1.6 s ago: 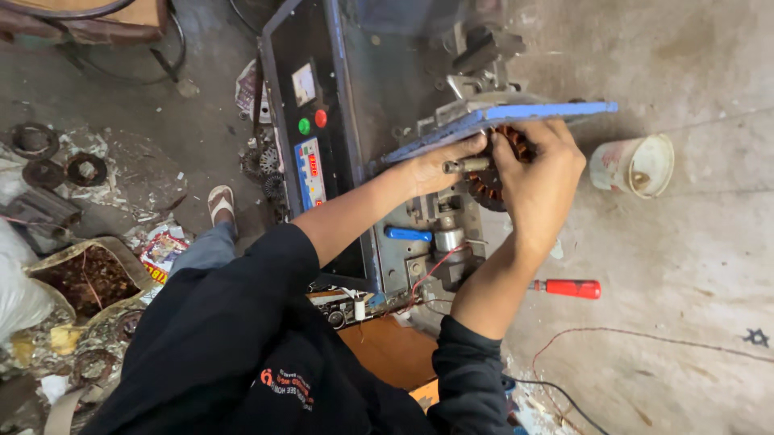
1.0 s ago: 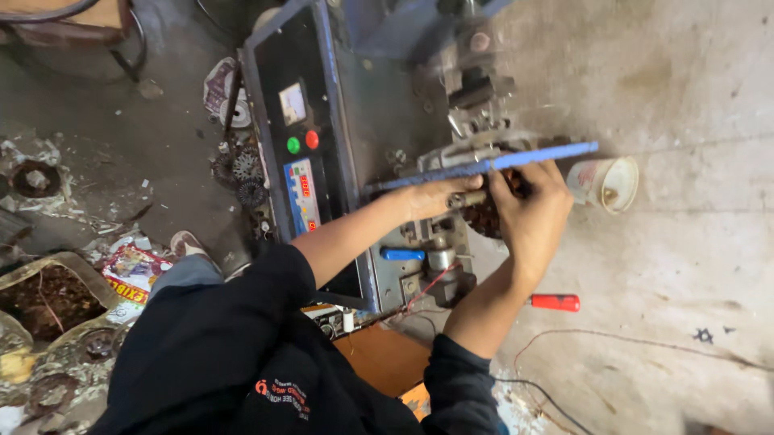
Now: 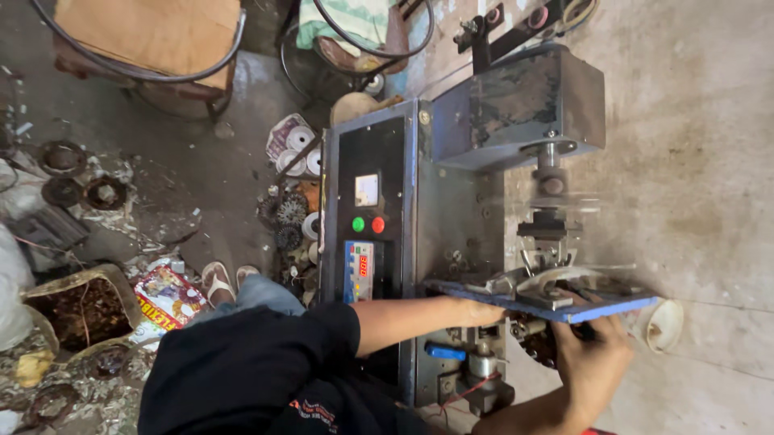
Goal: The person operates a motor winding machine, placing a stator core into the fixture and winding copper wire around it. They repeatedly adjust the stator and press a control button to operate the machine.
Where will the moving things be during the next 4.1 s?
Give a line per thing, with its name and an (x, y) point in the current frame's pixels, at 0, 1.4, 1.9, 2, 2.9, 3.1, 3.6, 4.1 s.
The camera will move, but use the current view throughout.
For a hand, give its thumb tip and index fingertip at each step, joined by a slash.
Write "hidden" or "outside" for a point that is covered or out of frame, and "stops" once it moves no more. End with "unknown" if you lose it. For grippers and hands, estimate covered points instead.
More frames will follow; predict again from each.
round stator core with copper windings and shaft: (547, 335) (553, 343) (552, 340) (548, 343) (558, 311) (558, 304) (553, 314) (554, 322)
left hand: (519, 299)/(532, 300) (531, 308)/(545, 298) (524, 300)/(539, 298) (523, 300)/(538, 299) (500, 262)/(515, 263) (501, 262)/(518, 265) (498, 261)/(521, 268) (524, 294)/(541, 283)
right hand: (558, 312)/(572, 291) (564, 324)/(583, 309) (573, 322)/(587, 301) (573, 323)/(587, 301) (576, 291)/(595, 271) (580, 285)/(595, 266) (580, 291)/(592, 271) (575, 303)/(590, 286)

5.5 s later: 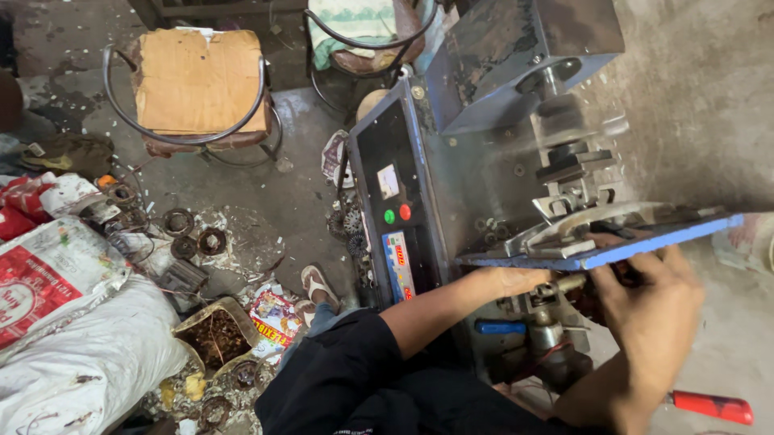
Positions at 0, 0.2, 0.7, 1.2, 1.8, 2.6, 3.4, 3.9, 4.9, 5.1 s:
round stator core with copper windings and shaft: (593, 288) (587, 283) (583, 284) (584, 293) (588, 299) (590, 293) (611, 280) (608, 281) (598, 284) (596, 294)
perforated metal winding arm with counterweight: (564, 126) (564, 126) (564, 126) (564, 126) (564, 126) (564, 126) (585, 121) (626, 135) (575, 175) (575, 175)
left hand: (551, 254)/(574, 247) (538, 251)/(559, 249) (532, 250)/(544, 245) (530, 240)/(557, 241) (557, 263)/(570, 261) (543, 261)/(566, 263) (600, 123)/(608, 106) (568, 128)/(570, 149) (578, 295)/(570, 247) (569, 304)/(574, 258)
right hand: (591, 258)/(603, 233) (585, 259)/(593, 231) (586, 256)/(598, 230) (588, 262)/(597, 234) (588, 269)/(596, 244) (590, 269)/(600, 241) (601, 269)/(609, 243) (596, 266)/(605, 240) (592, 264)/(612, 242) (589, 279)/(616, 268)

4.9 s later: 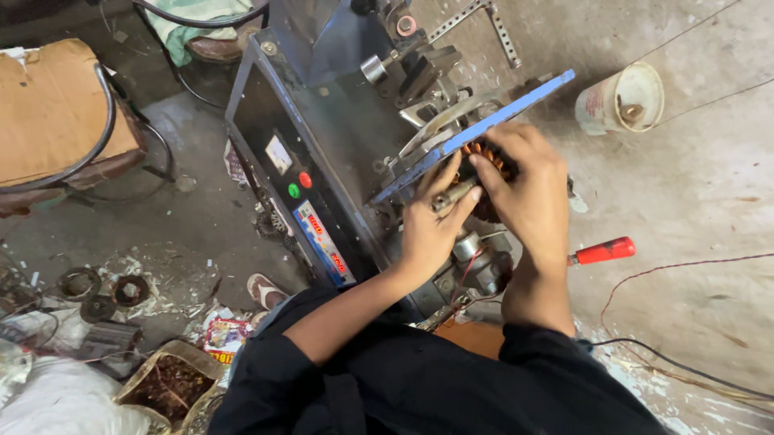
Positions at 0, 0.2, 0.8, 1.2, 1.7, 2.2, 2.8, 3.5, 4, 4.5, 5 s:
round stator core with copper windings and shaft: (490, 179) (492, 190) (479, 195) (498, 204) (491, 199) (484, 196) (493, 201) (504, 207) (495, 204) (488, 200) (488, 200)
left hand: (478, 197)/(459, 154) (475, 208)/(463, 163) (462, 217)/(463, 177) (460, 231)/(467, 162) (464, 180)/(480, 171) (454, 170)/(460, 161) (451, 181)/(460, 169) (309, 211)/(308, 191) (301, 237)/(301, 203) (375, 241)/(390, 230) (452, 199)/(463, 178)
right hand: (476, 162)/(485, 133) (483, 178)/(499, 157) (472, 187)/(480, 172) (497, 197)/(508, 187) (496, 187)/(504, 173) (483, 170)/(490, 156) (484, 170)/(489, 153) (520, 192)/(528, 170) (483, 178)/(495, 161) (482, 177)/(482, 151) (478, 176)/(477, 152)

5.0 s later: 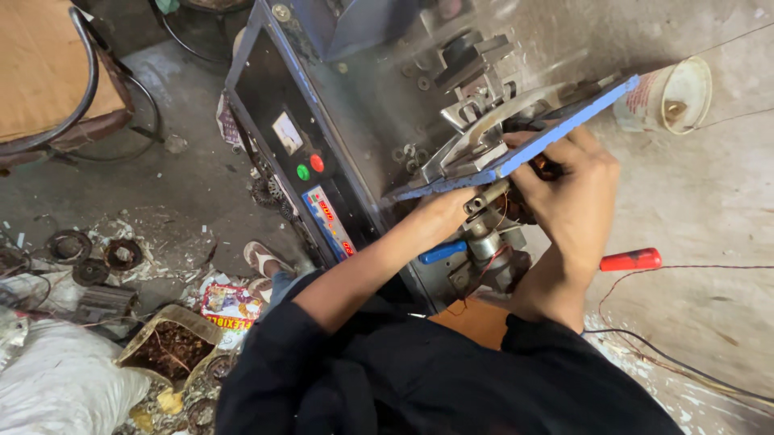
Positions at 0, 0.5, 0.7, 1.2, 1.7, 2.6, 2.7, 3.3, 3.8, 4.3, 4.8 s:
left hand: (475, 180)/(488, 157) (476, 171)/(486, 149) (474, 163)/(485, 147) (468, 151)/(485, 142) (473, 172)/(499, 147) (473, 169)/(487, 141) (473, 168)/(487, 142) (475, 168)/(501, 142) (476, 173)/(499, 144) (506, 170)/(517, 160) (514, 166)/(521, 152)

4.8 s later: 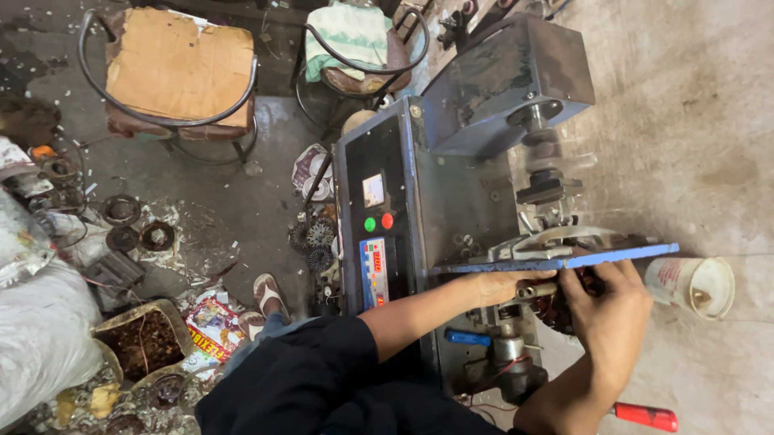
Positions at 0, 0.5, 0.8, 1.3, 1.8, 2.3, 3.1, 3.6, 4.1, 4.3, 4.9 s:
right hand: (567, 270)/(581, 253) (571, 273)/(588, 260) (568, 272)/(588, 260) (574, 270)/(595, 262) (574, 269)/(595, 261) (577, 270)/(598, 259) (581, 269)/(601, 259) (577, 267)/(595, 251) stops

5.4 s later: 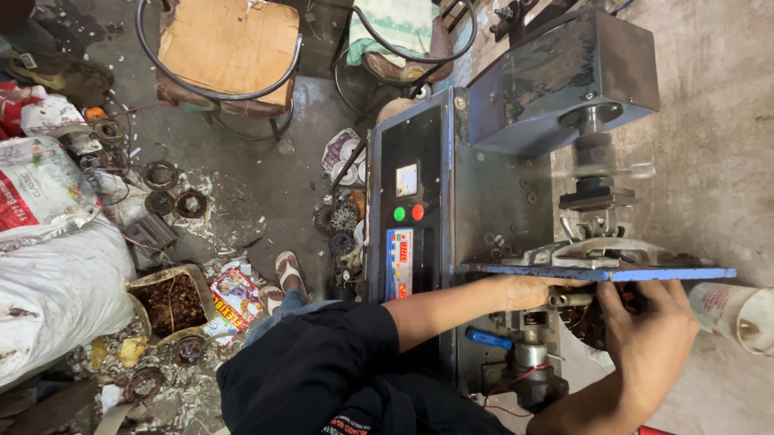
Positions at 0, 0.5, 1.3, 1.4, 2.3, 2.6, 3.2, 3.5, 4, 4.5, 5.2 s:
round stator core with copper windings and shaft: (596, 309) (594, 309) (593, 302) (610, 302) (617, 303) (619, 290) (619, 291) (603, 287) (600, 285) (588, 292) (576, 300)
perforated metal winding arm with counterweight: (595, 160) (595, 160) (595, 160) (595, 160) (567, 178) (591, 163) (608, 165) stops
left hand: (579, 285)/(588, 278) (580, 284)/(591, 276) (544, 295)/(558, 287) (536, 310)/(550, 297) (534, 177)/(542, 174) (542, 206)/(544, 145) (518, 307)/(538, 284) (564, 297)/(570, 242) (555, 305)/(566, 253) (570, 309)/(586, 274) (546, 304)/(554, 260)
right hand: (607, 285)/(627, 270) (603, 280)/(624, 270) (603, 279)/(616, 258) (607, 279)/(619, 259) (614, 278)/(623, 256) (612, 271)/(619, 251) (616, 268)/(625, 246) (612, 268)/(624, 246) (611, 266)/(628, 246) (588, 294)/(626, 295) (582, 293)/(597, 288)

